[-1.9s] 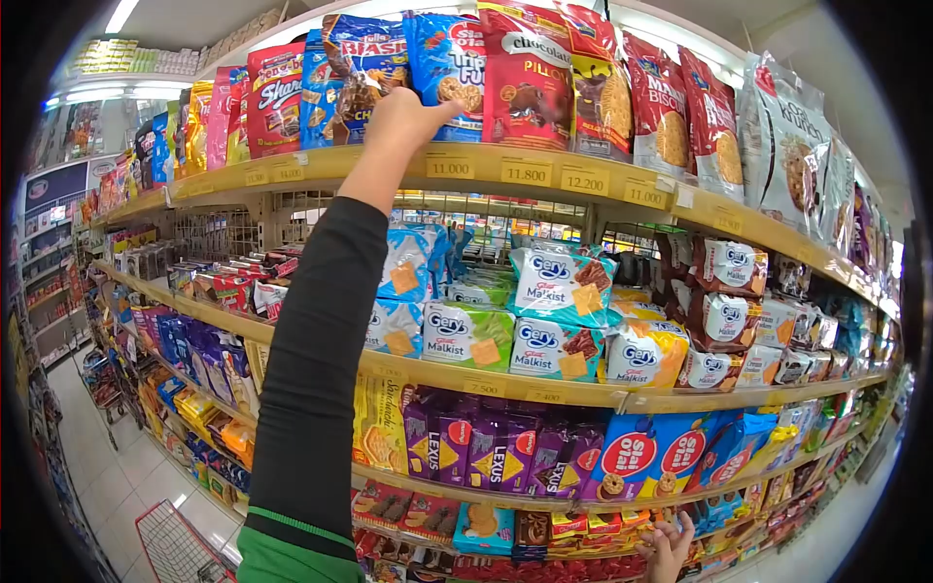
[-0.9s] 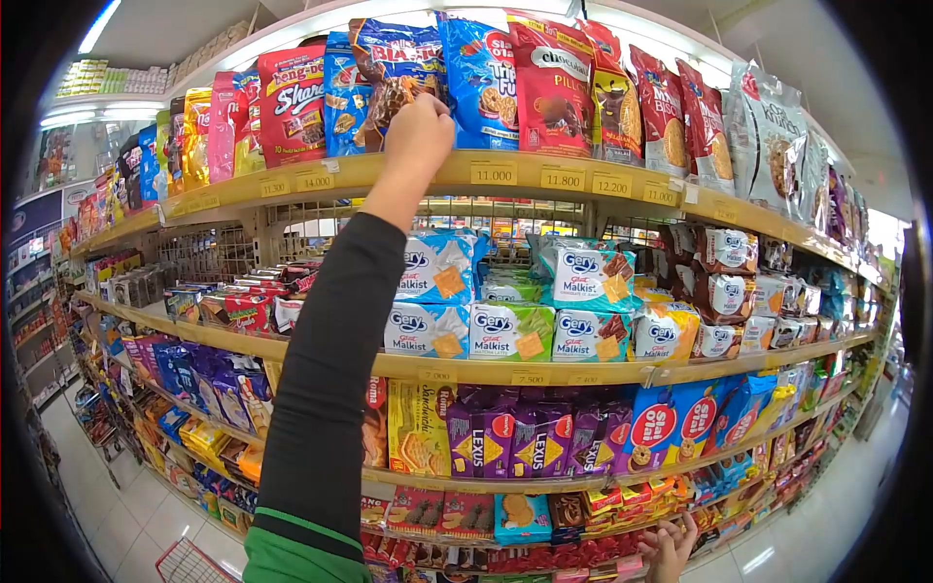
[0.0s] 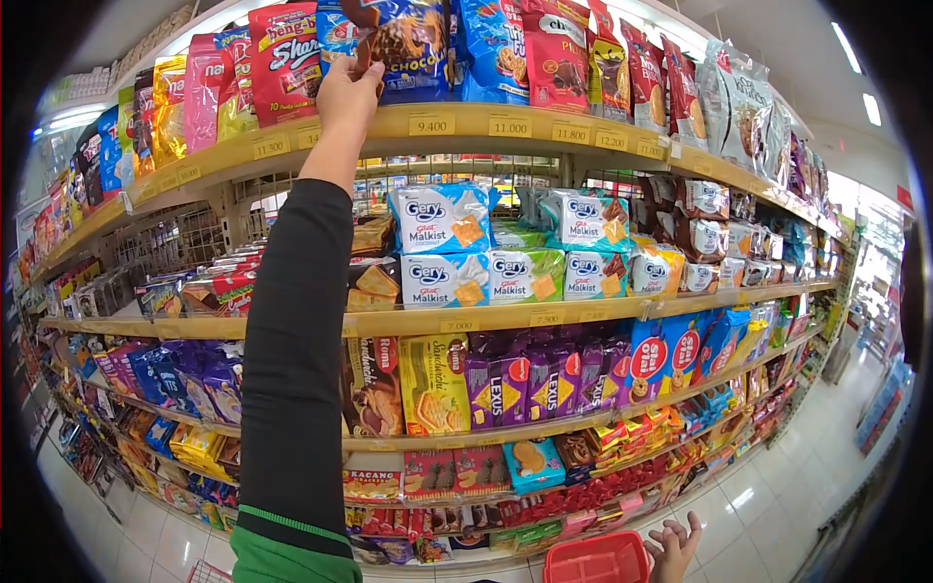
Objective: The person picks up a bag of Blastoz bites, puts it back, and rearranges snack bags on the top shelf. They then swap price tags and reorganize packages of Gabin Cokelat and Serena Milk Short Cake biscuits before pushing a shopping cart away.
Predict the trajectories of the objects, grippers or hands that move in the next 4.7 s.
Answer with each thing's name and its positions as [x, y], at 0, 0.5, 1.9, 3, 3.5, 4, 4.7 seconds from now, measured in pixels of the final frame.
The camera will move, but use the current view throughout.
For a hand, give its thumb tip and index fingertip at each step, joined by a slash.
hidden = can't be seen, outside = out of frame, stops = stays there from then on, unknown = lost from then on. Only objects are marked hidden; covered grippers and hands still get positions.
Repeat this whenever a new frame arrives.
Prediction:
blue and brown Blastoz bites bag: [401, 36] [354, 88] [462, 475] [474, 510] [495, 539] [534, 561] [415, 582]
left hand: [379, 64]/[369, 68] [298, 128]/[291, 131] [402, 519]/[398, 525] [489, 577]/[440, 553] outside/[460, 563] outside/[483, 582] outside/[443, 571]
right hand: [669, 529]/[688, 511] [613, 514]/[631, 484] [489, 498]/[474, 480] [489, 559]/[480, 513] [523, 567]/[508, 539] [564, 569]/[544, 558] outside

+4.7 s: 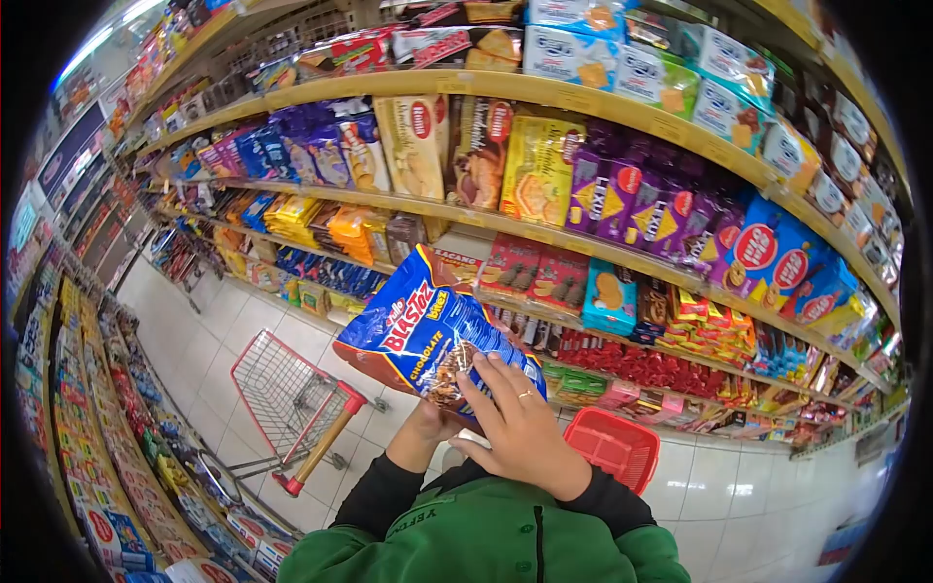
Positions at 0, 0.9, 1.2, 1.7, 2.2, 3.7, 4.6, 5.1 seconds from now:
blue and brown Blastoz bites bag: [437, 343] [327, 306] [358, 291] [368, 289] [349, 283] hidden outside outside
left hand: [418, 406]/[473, 349] [330, 356]/[341, 310] [345, 332]/[350, 314] [335, 330]/[338, 333] [337, 339]/[332, 304] unknown
right hand: [462, 437]/[469, 377] [360, 376]/[353, 314] [376, 333]/[387, 289] [418, 314]/[416, 319] [409, 300]/[409, 301] [715, 342]/[719, 341] [706, 303]/[709, 301] [703, 295]/[705, 292]

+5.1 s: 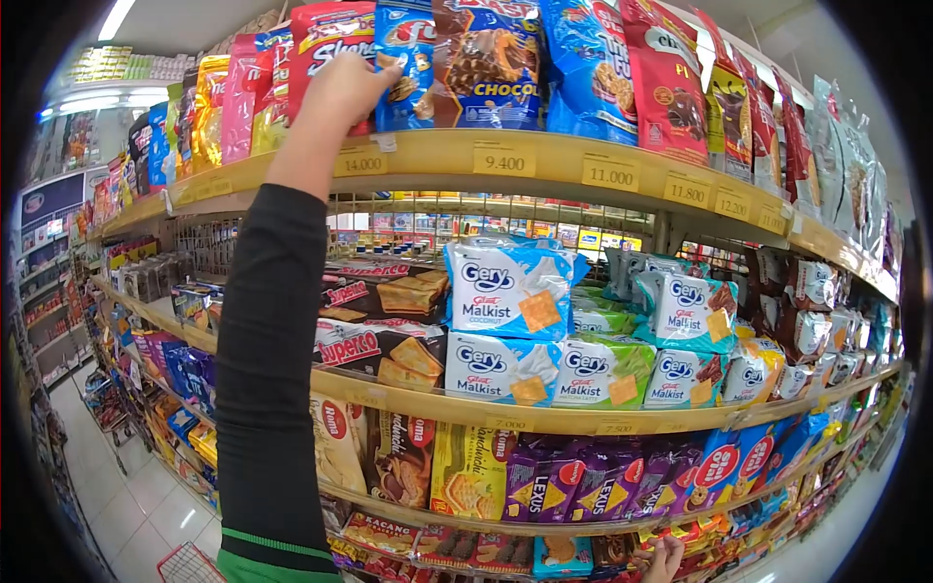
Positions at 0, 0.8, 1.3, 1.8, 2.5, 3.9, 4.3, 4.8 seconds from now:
red Beng-Beng Share It bag: [328, 51] [337, 68] [347, 56] [345, 71] stops
red and yellow-green Fun Bites bag: [272, 85] [272, 85] [272, 85] [259, 89] [278, 105] stops
left hand: [398, 71]/[371, 94] [315, 56]/[278, 55] [329, 102]/[292, 72] [266, 125]/[247, 100] [252, 115]/[254, 117] [205, 203]/[204, 175] [205, 211]/[199, 182] [205, 211]/[199, 181]
right hand: [663, 541]/[665, 534] [654, 558]/[659, 549] [613, 554]/[621, 545] [565, 573]/[578, 564] outside [273, 174]/[265, 157] [316, 155]/[314, 139] [296, 159]/[299, 146]

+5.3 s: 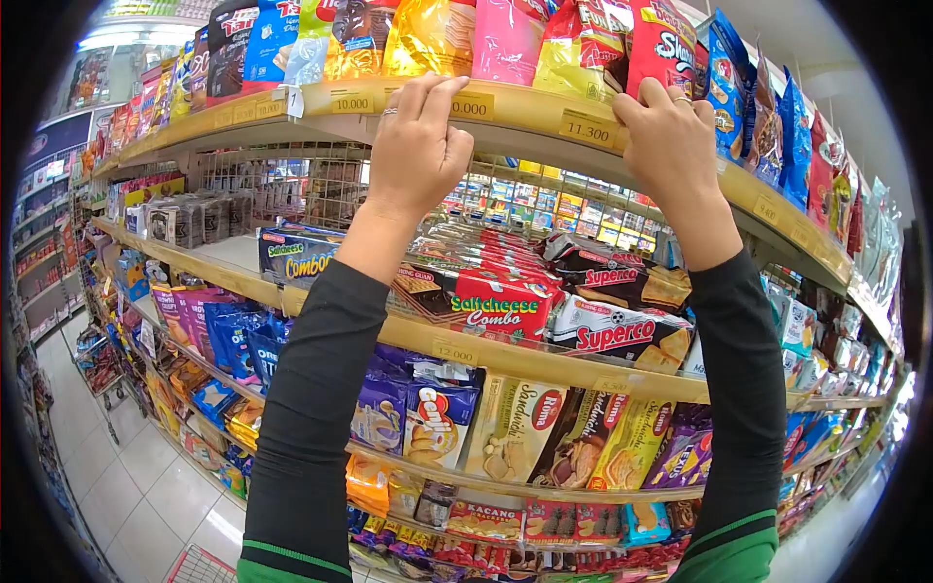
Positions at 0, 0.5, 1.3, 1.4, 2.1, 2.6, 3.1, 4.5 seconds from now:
left hand: [454, 126]/[461, 80] [452, 130]/[461, 79] [458, 127]/[467, 78] [456, 126]/[467, 78] [461, 125]/[469, 77] [464, 120]/[467, 76] [654, 147]/[661, 127] [653, 139]/[650, 123]
right hand: [637, 124]/[627, 108] [657, 139]/[647, 116] [737, 169]/[728, 153] [738, 170]/[730, 150] [738, 171]/[725, 155] [725, 185]/[726, 162] [720, 193]/[725, 165] [792, 215]/[790, 202]

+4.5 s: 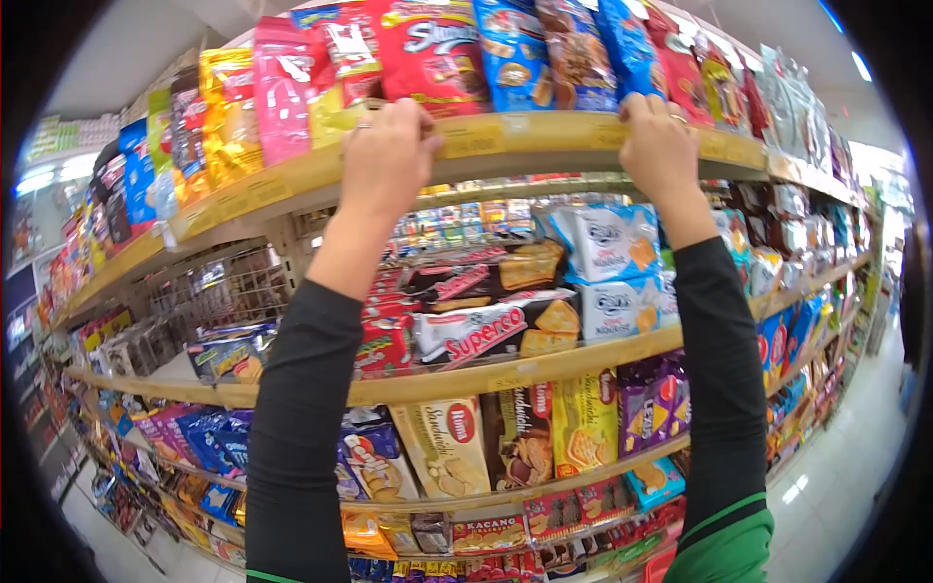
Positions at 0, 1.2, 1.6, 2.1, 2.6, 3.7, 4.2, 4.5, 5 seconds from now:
yellow 12.000 price tag: hidden hidden [476, 123] [476, 122] [481, 103] [461, 123] hidden hidden hidden
left hand: [432, 137]/[419, 125] [429, 147]/[424, 130] [442, 146]/[428, 135] [442, 145]/[428, 135] [441, 147]/[430, 141] [440, 143]/[414, 123] [437, 145]/[440, 119] [436, 146]/[428, 125] [422, 181]/[413, 120]
right hand: [639, 127]/[632, 114] [510, 132]/[492, 109] [506, 124]/[507, 116] [494, 118]/[502, 114] [498, 101]/[508, 104] [481, 115]/[487, 110] [470, 131]/[488, 117] [482, 128]/[492, 117] [512, 143]/[487, 111]

